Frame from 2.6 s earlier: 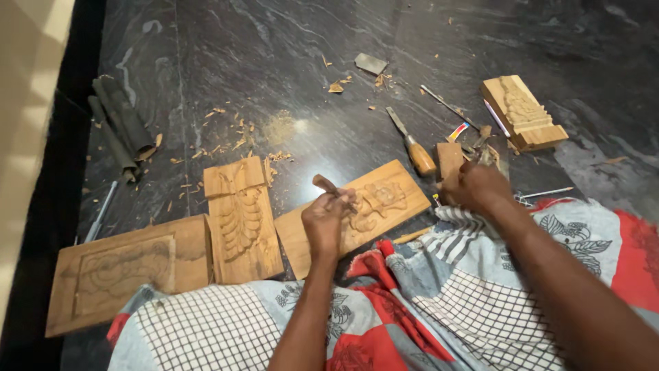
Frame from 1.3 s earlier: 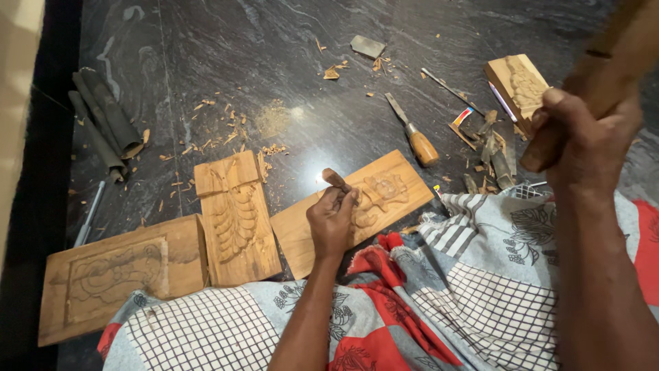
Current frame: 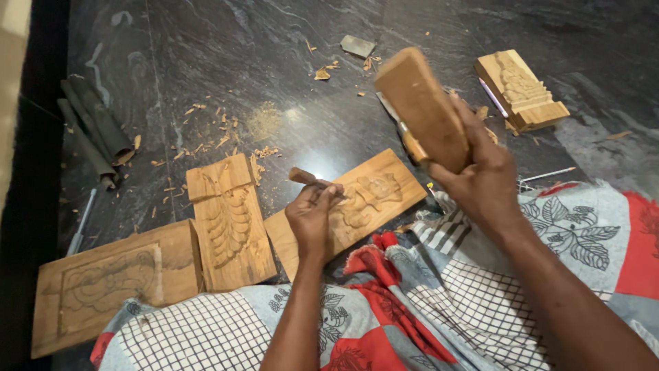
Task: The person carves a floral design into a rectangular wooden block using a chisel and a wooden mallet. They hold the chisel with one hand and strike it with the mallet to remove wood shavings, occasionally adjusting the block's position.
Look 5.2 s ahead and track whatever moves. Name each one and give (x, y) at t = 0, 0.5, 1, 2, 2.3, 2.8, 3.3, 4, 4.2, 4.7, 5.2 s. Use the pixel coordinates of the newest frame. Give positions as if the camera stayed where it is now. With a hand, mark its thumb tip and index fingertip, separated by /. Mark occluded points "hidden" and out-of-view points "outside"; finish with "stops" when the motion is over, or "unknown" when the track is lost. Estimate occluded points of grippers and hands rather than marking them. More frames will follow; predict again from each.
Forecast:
wooden block mallet: (427, 111) (434, 105) (404, 124) (374, 159) (419, 118) (421, 117) (430, 110) (401, 144) (408, 137) (433, 114) (430, 110)
small chisel with dark wooden handle: (316, 183) (337, 184) (338, 183) (349, 185) (306, 176) (335, 172) (341, 173) (358, 172) (360, 173) (342, 169) (341, 169)
left hand: (332, 188)/(335, 187) (344, 193)/(347, 191) (348, 192)/(349, 193) (351, 194)/(349, 191) (319, 180)/(322, 177) (340, 185)/(345, 182) (342, 185)/(347, 189) (349, 183)/(355, 186) (349, 186)/(354, 189) (343, 179)/(348, 178) (340, 182)/(346, 179)
right hand: (427, 168)/(452, 96) (432, 162)/(463, 91) (410, 175)/(434, 105) (409, 188)/(396, 137) (423, 173)/(444, 104) (421, 168)/(447, 100) (427, 163)/(457, 96) (416, 184)/(421, 131) (414, 188)/(421, 132) (426, 164)/(450, 115) (420, 157)/(450, 108)

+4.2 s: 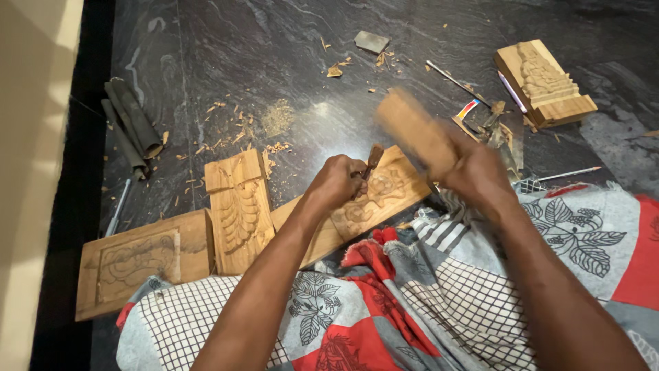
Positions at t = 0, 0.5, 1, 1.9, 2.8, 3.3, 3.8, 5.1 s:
wooden block mallet: (417, 132) (444, 108) (439, 104) (411, 134) (430, 111) (419, 131) (433, 112) (439, 143)
small chisel with dark wooden handle: (370, 168) (353, 164) (352, 164) (370, 173) (360, 171) (371, 174) (326, 156) (336, 190)
left hand: (359, 180)/(364, 184) (354, 173)/(359, 173) (351, 176)/(357, 174) (359, 181)/(366, 188) (355, 182)/(364, 178) (361, 181)/(369, 182) (336, 168)/(337, 161) (347, 199)/(352, 197)
right hand: (422, 184)/(432, 127) (435, 159)/(462, 109) (427, 153)/(462, 101) (421, 186)/(427, 130) (431, 165)/(456, 105) (425, 188)/(427, 135) (434, 167)/(459, 107) (438, 202)/(465, 134)

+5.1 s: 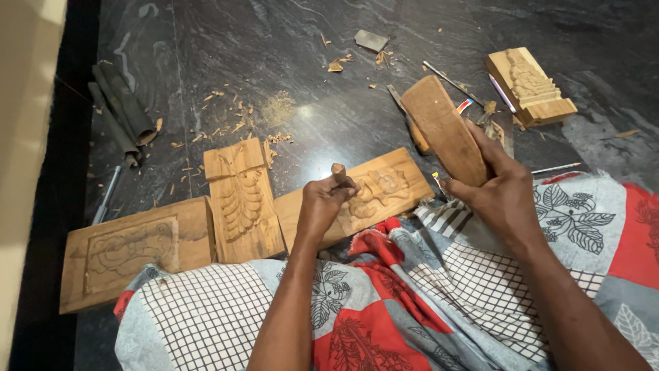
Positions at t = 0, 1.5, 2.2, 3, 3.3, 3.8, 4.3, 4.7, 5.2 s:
wooden block mallet: (447, 132) (395, 171) (426, 174) (447, 167) (456, 162) (415, 183) (448, 171) (451, 167) (410, 183)
small chisel with dark wooden handle: (341, 179) (367, 185) (382, 187) (352, 174) (363, 177) (381, 187) (350, 176) (364, 180) (379, 189)
left hand: (352, 189)/(356, 186) (361, 193)/(370, 181) (364, 194)/(379, 187) (356, 185)/(361, 181) (363, 189)/(365, 185) (364, 195)/(376, 188) (357, 185)/(362, 182) (367, 190)/(368, 183) (369, 193)/(377, 187)
right hand: (445, 188)/(471, 124) (421, 212)/(418, 163) (425, 228)/(454, 171) (433, 215)/(471, 160) (440, 215)/(487, 157) (422, 228)/(448, 169) (437, 220)/(476, 163) (438, 217)/(481, 161) (426, 235)/(441, 179)

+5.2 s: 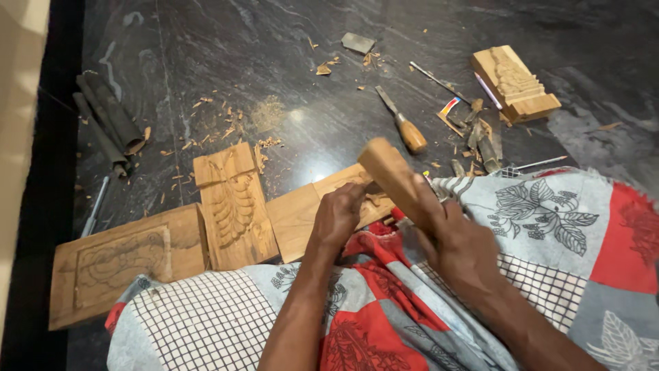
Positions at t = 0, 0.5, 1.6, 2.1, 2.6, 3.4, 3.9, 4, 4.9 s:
wooden block mallet: (398, 183) (435, 167) (436, 160) (431, 160) (409, 175) (419, 174) (426, 170) (435, 163) (426, 177)
small chisel with dark wooden handle: (369, 190) (342, 177) (329, 176) (340, 177) (372, 190) (338, 176) (350, 179) (367, 184) (307, 168)
left hand: (359, 195)/(366, 188) (352, 188)/(354, 186) (340, 182)/(344, 182) (347, 187)/(351, 186) (357, 194)/(368, 191) (344, 184)/(349, 184) (352, 191)/(354, 186) (354, 194)/(368, 184) (318, 169)/(320, 165)
right hand: (416, 234)/(429, 178) (429, 219)/(465, 160) (429, 212)/(464, 157) (423, 211)/(457, 154) (412, 229)/(436, 171) (416, 224)/(447, 165) (419, 218)/(458, 159) (420, 216)/(469, 158) (416, 218)/(444, 175)

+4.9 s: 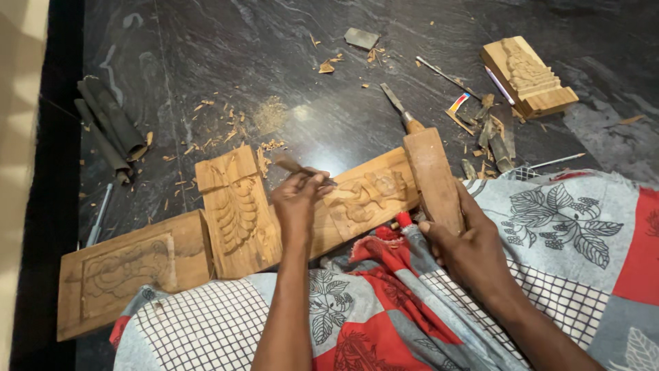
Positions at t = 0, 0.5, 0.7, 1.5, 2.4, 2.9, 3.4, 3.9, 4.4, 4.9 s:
wooden block mallet: (433, 183) (441, 180) (441, 162) (463, 134) (423, 165) (425, 165) (420, 157) stops
small chisel with dark wooden handle: (307, 174) (350, 168) (368, 178) (372, 178) (337, 170) (356, 174) (366, 179) (349, 169) (350, 174) (364, 176)
left hand: (319, 175)/(320, 171) (355, 178)/(358, 182) (362, 187)/(364, 183) (365, 189)/(368, 182) (345, 180)/(349, 178) (358, 188)/(361, 188) (363, 191)/(361, 187) (353, 182)/(359, 180) (353, 187)/(357, 187) (357, 190)/(362, 185)
right hand: (423, 228)/(452, 180) (425, 223)/(448, 176) (426, 213)/(469, 156) (441, 191)/(494, 130) (424, 217)/(447, 156) (423, 214)/(450, 155) (417, 209)/(445, 147) stops

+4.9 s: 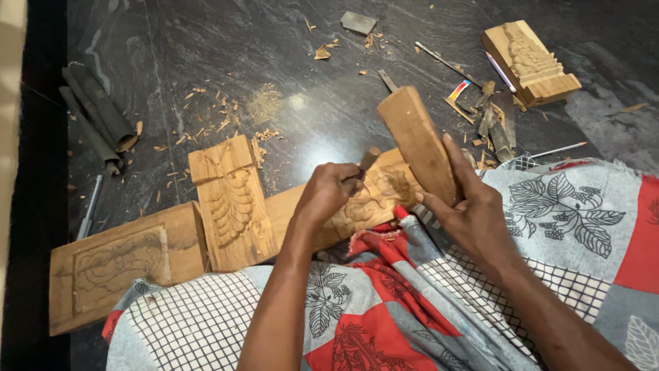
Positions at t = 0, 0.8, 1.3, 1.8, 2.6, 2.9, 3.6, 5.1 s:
wooden block mallet: (419, 146) (418, 149) (427, 144) (416, 146) (422, 152) (422, 150) (407, 134) (376, 146)
small chisel with dark wooden handle: (362, 168) (343, 165) (357, 164) (373, 175) (338, 157) (332, 160) (360, 174) (354, 171)
left hand: (355, 182)/(361, 177) (346, 179)/(352, 175) (358, 183)/(358, 179) (361, 185)/(367, 181) (347, 171)/(349, 157) (344, 174)/(343, 170) (363, 187)/(357, 181) (360, 185)/(350, 182)
right hand: (419, 197)/(449, 135) (422, 200)/(445, 136) (426, 194)/(454, 131) (421, 206)/(437, 142) (424, 200)/(448, 140) (423, 202)/(449, 141) (413, 192)/(437, 124) (411, 187)/(400, 134)

